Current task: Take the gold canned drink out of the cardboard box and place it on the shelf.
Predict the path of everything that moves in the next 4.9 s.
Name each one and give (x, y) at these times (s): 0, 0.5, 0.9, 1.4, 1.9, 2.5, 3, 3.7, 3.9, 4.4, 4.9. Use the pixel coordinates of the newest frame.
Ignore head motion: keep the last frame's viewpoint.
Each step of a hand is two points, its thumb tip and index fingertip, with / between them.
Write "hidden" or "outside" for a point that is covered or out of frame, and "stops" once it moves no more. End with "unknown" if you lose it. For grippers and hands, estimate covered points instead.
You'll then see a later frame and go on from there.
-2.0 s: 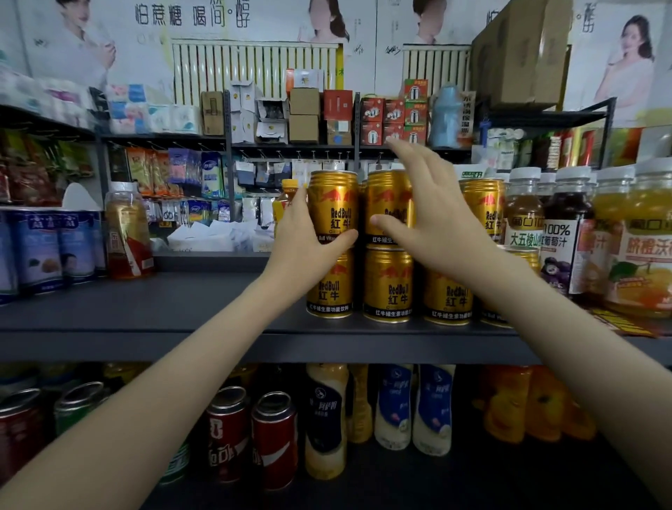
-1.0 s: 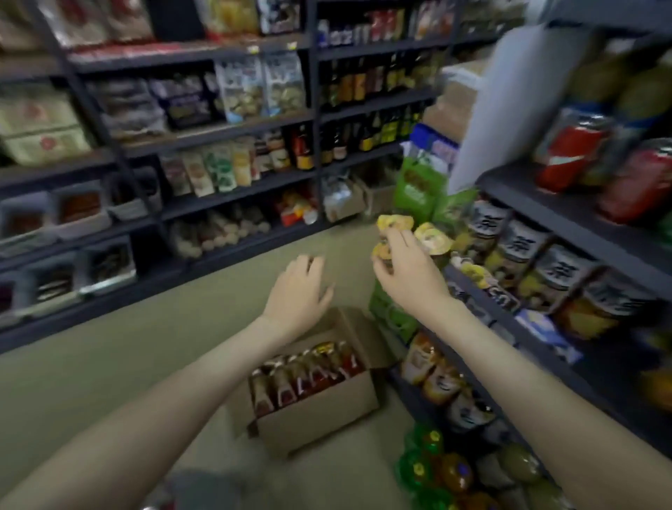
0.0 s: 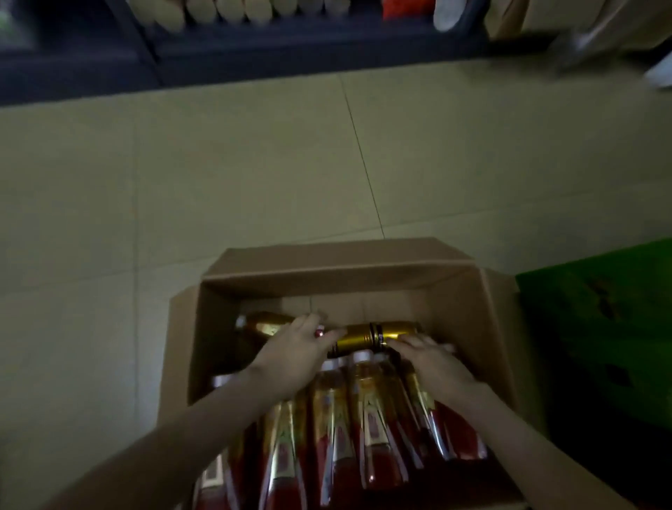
gold Red Bull can: (354, 338) (362, 336) (373, 319) hidden hidden hidden hidden hidden hidden hidden hidden
gold Red Bull can: (397, 333) (385, 315) (411, 308) hidden hidden hidden hidden hidden hidden hidden hidden
left hand: (323, 349)/(344, 323) (344, 340)/(375, 320) (369, 343)/(383, 291) unknown
right hand: (422, 359)/(384, 330) (386, 331)/(384, 294) (399, 325)/(425, 294) unknown

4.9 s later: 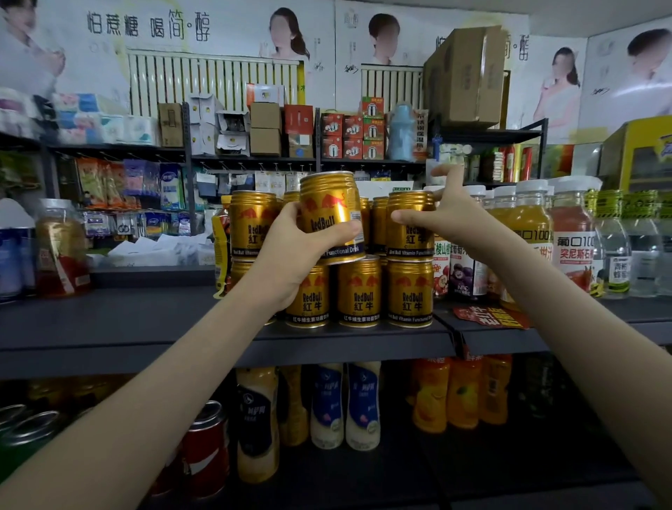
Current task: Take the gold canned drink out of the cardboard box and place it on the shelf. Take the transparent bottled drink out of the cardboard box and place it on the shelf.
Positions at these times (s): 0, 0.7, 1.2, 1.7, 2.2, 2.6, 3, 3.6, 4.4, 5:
gold Red Bull can: (332, 217) (360, 207) (352, 225) (347, 224) (337, 223) (337, 223) hidden hidden hidden hidden
left hand: (371, 226)/(334, 198) (377, 224)/(352, 176) (284, 227)/(262, 181) (270, 235)/(254, 181) (274, 256)/(263, 195) (237, 281)/(229, 233) outside unknown
right hand: (391, 216)/(426, 172) (357, 194)/(346, 170) (341, 214)/(339, 181) (344, 225)/(335, 180) (354, 266)/(334, 181) (322, 265)/(314, 220) outside/(29, 483) unknown

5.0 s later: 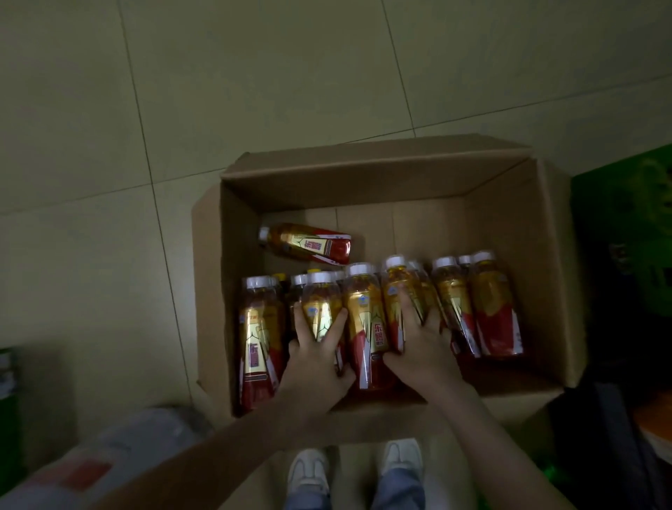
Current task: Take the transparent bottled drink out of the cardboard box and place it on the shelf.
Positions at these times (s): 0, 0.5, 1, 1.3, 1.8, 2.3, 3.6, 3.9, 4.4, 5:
clear bottle with gold-red label: (324, 321) (341, 351) hidden hidden hidden hidden hidden hidden hidden hidden
clear bottle with gold-red label: (403, 307) (483, 345) hidden hidden hidden hidden hidden hidden hidden hidden
left hand: (352, 366)/(345, 304) (379, 423)/(384, 293) unknown
right hand: (385, 347)/(405, 278) (444, 421)/(538, 282) unknown

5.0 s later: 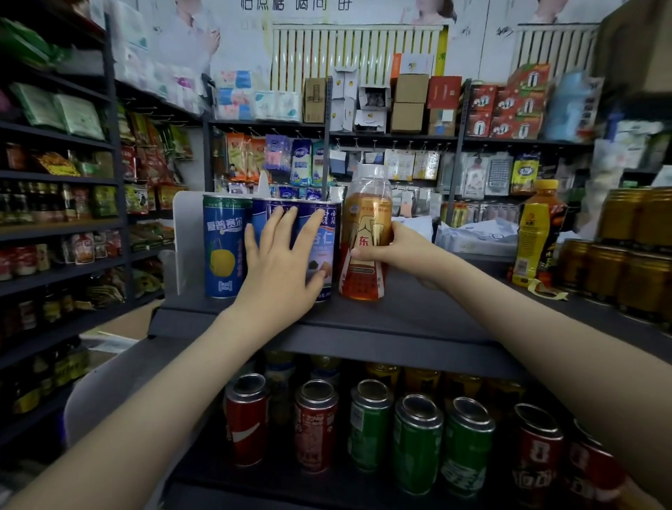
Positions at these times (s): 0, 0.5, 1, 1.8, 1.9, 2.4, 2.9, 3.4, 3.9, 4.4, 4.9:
clear bottle with gold-red label: hidden hidden hidden hidden hidden outside outside outside outside outside (366, 294)
clear bottle with gold-red label: hidden hidden hidden outside outside outside outside outside outside outside (509, 260)
left hand: (324, 261)/(315, 206) (238, 380)/(228, 334) unknown
right hand: (349, 255)/(361, 235) (315, 319)/(314, 299) outside outside outside outside outside outside outside outside (481, 332)/(513, 264)

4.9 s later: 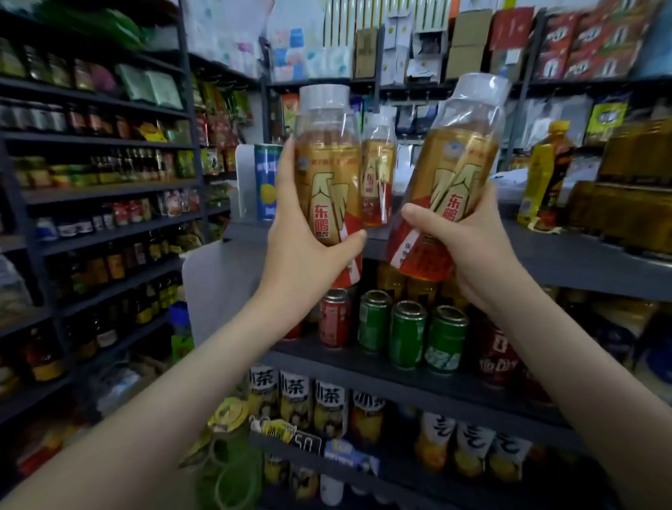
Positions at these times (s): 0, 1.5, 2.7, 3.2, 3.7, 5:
clear bottle with gold-red label: (329, 187) (335, 122) (421, 175) (414, 175) (414, 173) hidden
clear bottle with gold-red label: (448, 179) (371, 174) (369, 179) (369, 179) (369, 179) hidden
left hand: (361, 232)/(295, 144) (372, 165)/(313, 73) (381, 188)/(392, 140) (380, 186)/(392, 145) (377, 189)/(385, 155) outside
right hand: (398, 213)/(442, 178) (374, 150)/(399, 120) (414, 179)/(418, 176) (405, 180)/(416, 177) (414, 183)/(428, 162) outside

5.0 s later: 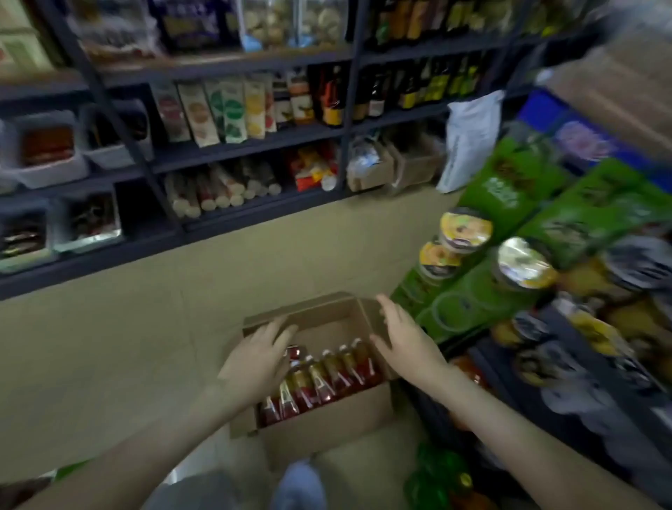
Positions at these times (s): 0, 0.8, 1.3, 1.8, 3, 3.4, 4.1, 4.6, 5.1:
clear bottle with gold-red label: hidden (333, 368) (317, 359) (277, 375) (364, 275) outside hidden hidden hidden
clear bottle with gold-red label: hidden (315, 374) (315, 374) (319, 377) (415, 285) hidden hidden hidden hidden
left hand: (283, 365)/(286, 339) (281, 409)/(286, 384) (302, 367)/(296, 354) (284, 376)/(266, 363) (376, 301)/(360, 240) outside unknown
right hand: (371, 332)/(379, 289) (332, 389)/(338, 364) (312, 377)/(324, 350) (315, 390)/(330, 371) (394, 328)/(436, 264) unknown

